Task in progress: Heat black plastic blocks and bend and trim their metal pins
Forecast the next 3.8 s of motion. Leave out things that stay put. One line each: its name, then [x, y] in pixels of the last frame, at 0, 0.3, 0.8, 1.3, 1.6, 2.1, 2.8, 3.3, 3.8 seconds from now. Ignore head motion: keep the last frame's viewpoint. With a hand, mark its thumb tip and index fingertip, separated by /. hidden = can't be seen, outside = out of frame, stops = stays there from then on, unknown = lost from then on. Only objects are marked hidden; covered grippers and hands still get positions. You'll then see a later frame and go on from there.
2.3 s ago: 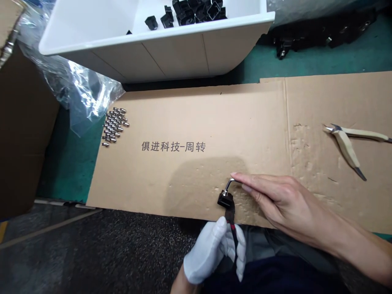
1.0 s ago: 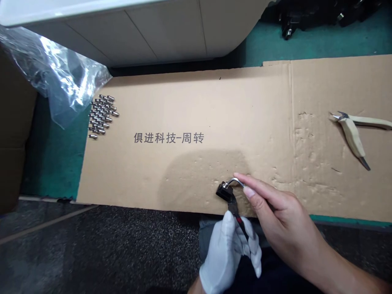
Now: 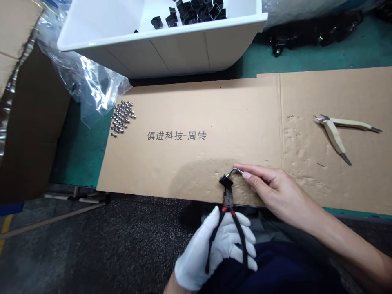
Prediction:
red and black handled pliers: [228, 209] [224, 213] [222, 211] [230, 209] [238, 217] [243, 218] [242, 210] [245, 213] [240, 209]
L-shaped metal hex key: [238, 170] [238, 172] [238, 172] [240, 171] [248, 179] [253, 184] [248, 192] [250, 187] [251, 178]
black plastic block: [225, 181] [225, 183] [225, 183] [226, 183] [234, 193] [236, 196] [235, 196] [236, 195] [238, 192]
left hand: [218, 205]/[250, 224] [208, 203]/[246, 237] [207, 204]/[244, 238] [222, 205]/[244, 233] [233, 213]/[253, 240] [239, 215]/[258, 241] [251, 218]/[256, 224] [241, 212]/[256, 230] [242, 209]/[247, 229]
right hand: [245, 174]/[234, 167] [245, 176]/[233, 169] [246, 178]/[233, 170] [248, 177]/[235, 169] [258, 185]/[243, 175] [261, 193]/[248, 182] [255, 205]/[247, 186] [256, 196]/[247, 183] [258, 180]/[245, 176]

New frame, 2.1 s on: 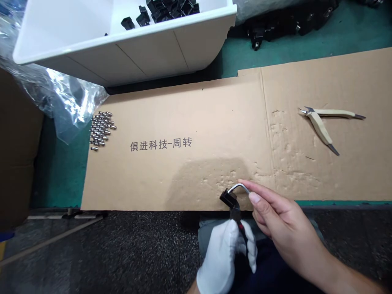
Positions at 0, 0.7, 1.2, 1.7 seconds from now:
red and black handled pliers: [238, 222] [237, 212] [239, 216] [234, 213]
L-shaped metal hex key: [243, 187] [239, 194] [241, 190] [240, 180]
left hand: [233, 219]/[254, 244] [245, 220]/[252, 225] [235, 215]/[252, 232] [235, 213]/[242, 233]
right hand: [250, 197]/[239, 184] [247, 208]/[239, 189] [247, 199]/[238, 185] [248, 182]/[235, 179]

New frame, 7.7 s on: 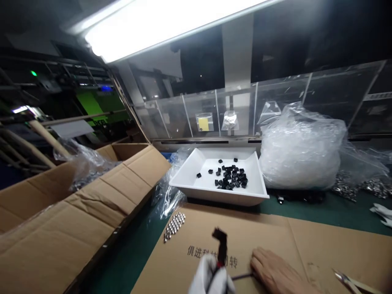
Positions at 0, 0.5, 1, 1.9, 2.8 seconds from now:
red and black handled pliers: hidden [217, 174] [283, 209] [293, 196] [312, 210]
L-shaped metal hex key: [243, 276] [235, 277] stops
right hand: [260, 270]/[257, 275] [276, 275]/[273, 281] [273, 283]/[271, 277] [281, 289]/[274, 276] [280, 289]/[275, 275]

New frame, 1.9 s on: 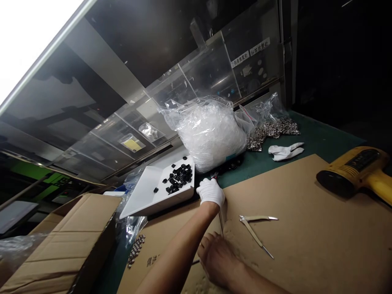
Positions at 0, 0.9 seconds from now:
red and black handled pliers: [214, 179] [214, 189]
left hand: [220, 188]/[213, 184] [218, 196]/[214, 198]

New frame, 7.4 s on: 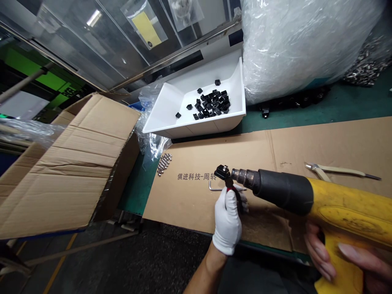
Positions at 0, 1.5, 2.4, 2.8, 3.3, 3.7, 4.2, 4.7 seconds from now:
red and black handled pliers: [231, 188] [232, 188] [232, 188] [232, 188] [228, 188] [224, 200] [224, 205] [217, 210]
black plastic block: [222, 172] [222, 172] [222, 172] [222, 173] [219, 170] [222, 177] [225, 182] [222, 188]
left hand: [229, 191]/[242, 192] [231, 191]/[243, 192] [231, 191]/[243, 192] [230, 191]/[243, 192] [224, 189]/[242, 197] [218, 197]/[238, 214] [216, 200]/[237, 223] [210, 204]/[228, 232]

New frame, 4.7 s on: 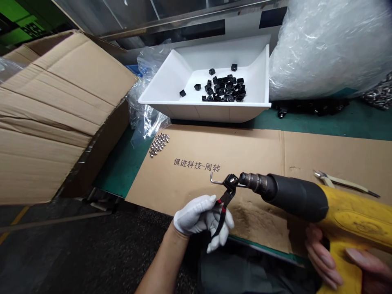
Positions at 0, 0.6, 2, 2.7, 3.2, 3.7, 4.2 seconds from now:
red and black handled pliers: [222, 205] [221, 204] [211, 208] [211, 208] [213, 209] stops
black plastic block: [231, 181] [229, 182] [224, 188] [224, 188] [226, 188] stops
left hand: [215, 198]/[232, 229] [214, 197]/[231, 229] [206, 201]/[217, 232] [205, 201]/[218, 231] [208, 202]/[220, 232] stops

